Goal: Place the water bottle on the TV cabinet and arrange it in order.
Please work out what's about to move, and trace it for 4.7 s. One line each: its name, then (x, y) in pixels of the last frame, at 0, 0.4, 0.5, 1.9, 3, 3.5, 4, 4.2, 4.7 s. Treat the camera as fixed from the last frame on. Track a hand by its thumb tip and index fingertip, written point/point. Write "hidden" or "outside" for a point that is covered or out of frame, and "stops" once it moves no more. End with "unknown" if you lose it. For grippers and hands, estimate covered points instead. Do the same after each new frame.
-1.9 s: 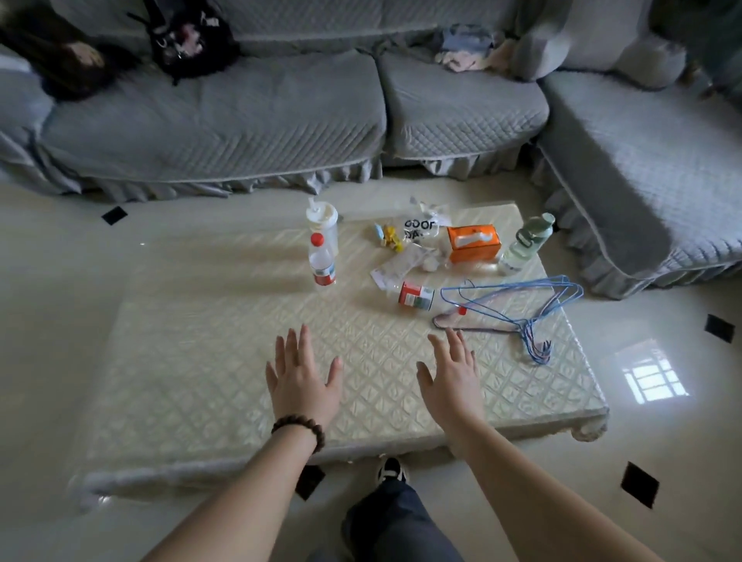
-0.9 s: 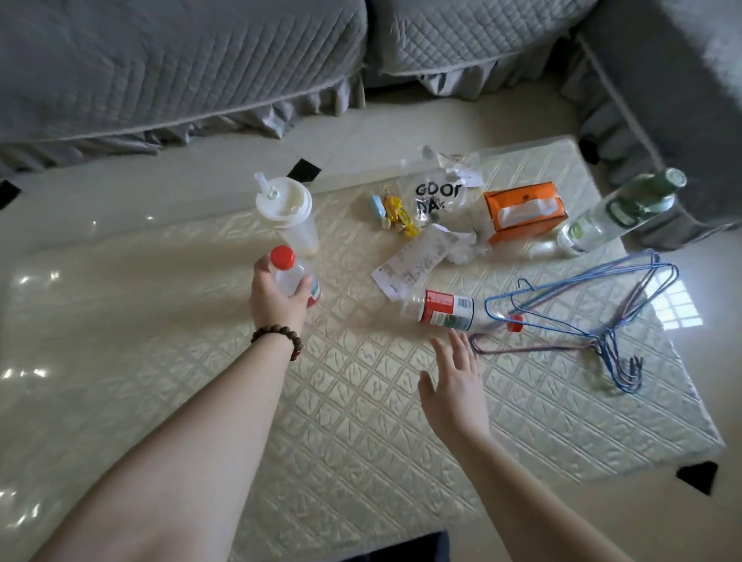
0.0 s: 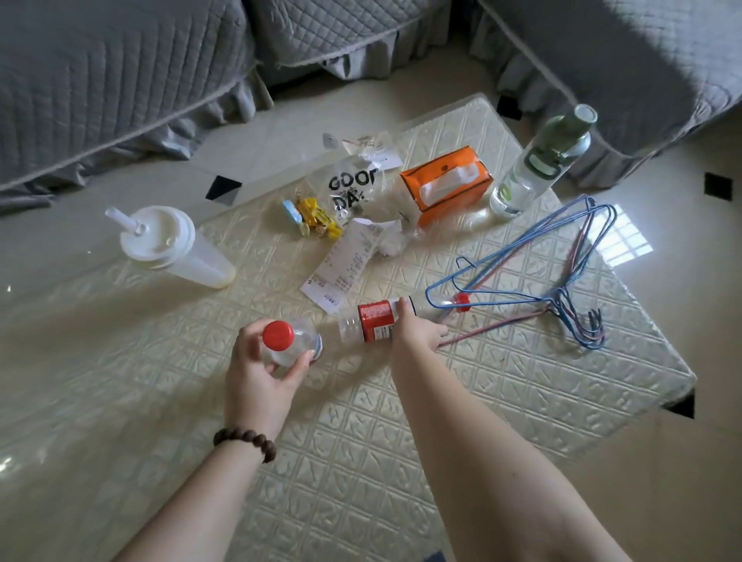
small red-capped water bottle: (292, 342) (288, 359) (284, 364) outside hidden outside outside outside outside
red-capped water bottle with red label: (400, 316) (415, 344) (426, 344) hidden hidden outside outside outside outside
left hand: (312, 354)/(280, 328) (312, 369)/(277, 337) (312, 374)/(269, 344) unknown
right hand: (405, 296)/(433, 326) (397, 337)/(446, 333) (404, 345)/(461, 324) unknown

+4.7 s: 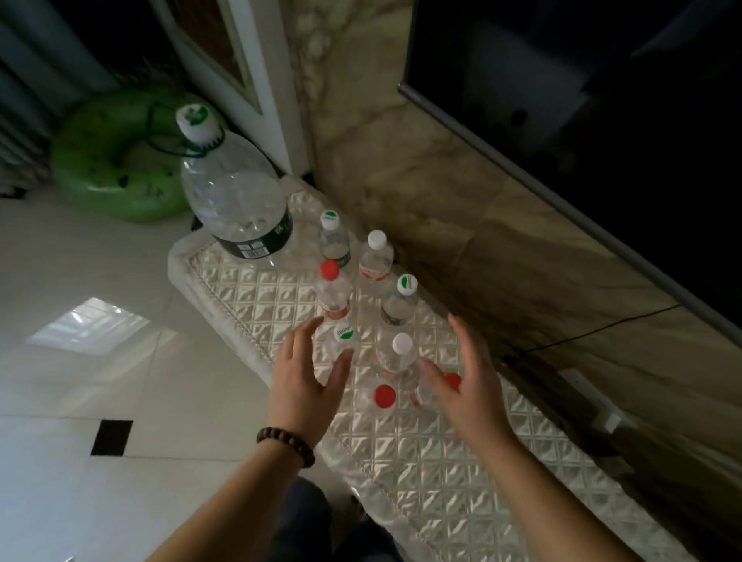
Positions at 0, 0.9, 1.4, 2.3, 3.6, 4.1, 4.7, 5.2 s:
red-capped clear water bottle: (333, 291) (305, 277) (263, 261) (268, 247) (269, 244) (269, 244) (266, 244) (256, 249)
green-label water bottle: (334, 240) (329, 240) (305, 238) (298, 233) (300, 232) (300, 232) (295, 231) (284, 232)
green-label water bottle: (343, 341) (343, 341) (343, 341) (343, 341) (284, 284) (285, 273) stops
white-capped water bottle with red label: (374, 262) (374, 262) (374, 262) (374, 262) (366, 258) (317, 257) (311, 258) (311, 258)
left hand: (350, 352)/(323, 316) (307, 263)/(299, 246) (262, 244)/(252, 229) (266, 245)/(241, 226) (292, 277)/(278, 260) (294, 267)/(277, 248) (271, 235)/(261, 224) (257, 247)/(235, 230)
right hand: (421, 361)/(448, 314) (318, 226)/(325, 197) (297, 216)/(301, 202) (298, 219)/(297, 187) (358, 247)/(364, 236) (307, 245)/(322, 238) (291, 222)/(294, 206) (279, 220)/(289, 197)

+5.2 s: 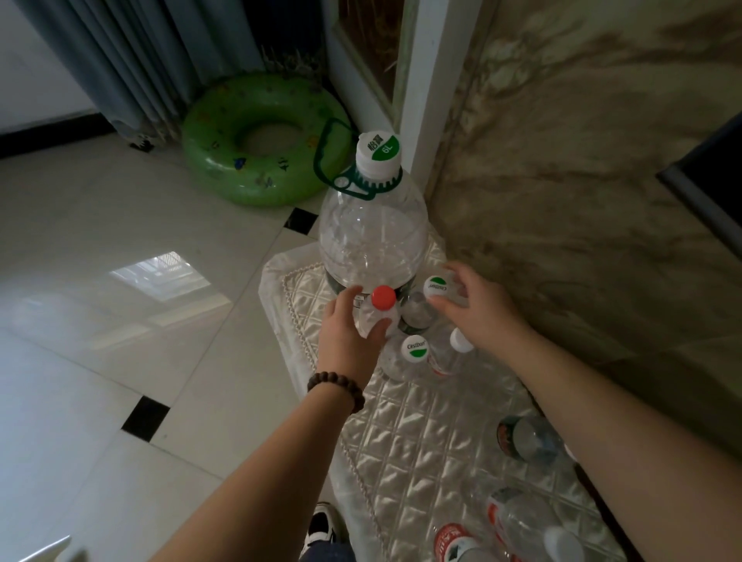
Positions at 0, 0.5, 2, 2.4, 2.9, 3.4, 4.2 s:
white-capped water bottle with red label: (527, 524) (527, 524) (527, 524) (530, 525) (444, 461) (418, 405) (420, 398)
green-label water bottle: (531, 442) (531, 442) (531, 442) (531, 442) (539, 440) (463, 386) (460, 379)
left hand: (386, 317)/(364, 286) (424, 360)/(407, 330) (510, 475)/(502, 436) outside/(564, 512) (476, 487)/(474, 443) (436, 418)/(430, 383) (442, 416)/(414, 369)
right hand: (426, 295)/(440, 264) (440, 346)/(446, 327) (607, 434)/(612, 393) (628, 498)/(633, 457) (565, 450)/(573, 419) (475, 391)/(480, 365) (466, 391)/(473, 363)

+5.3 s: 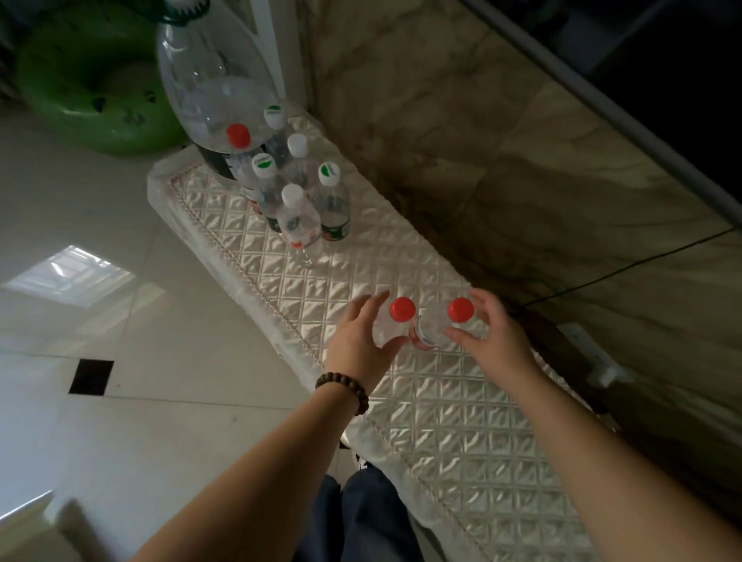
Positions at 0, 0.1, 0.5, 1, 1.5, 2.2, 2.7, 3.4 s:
small red-capped water bottle: (392, 324) (393, 324) (348, 288) (320, 252) stops
red-capped water bottle with red label: (438, 324) (439, 323) (409, 279) (351, 234) stops
left hand: (407, 336)/(388, 290) (407, 332)/(394, 291) (370, 288)/(339, 258) (333, 246)/(308, 227) (335, 247)/(299, 225) (304, 208)/(274, 190) (301, 205)/(286, 190) (304, 192)/(275, 176)
right hand: (444, 330)/(464, 291) (444, 324)/(457, 292) (413, 267)/(422, 245) (346, 221)/(347, 201) (343, 224)/(349, 198) (337, 191)/(346, 154) (321, 180)/(318, 163) (319, 177)/(319, 152)

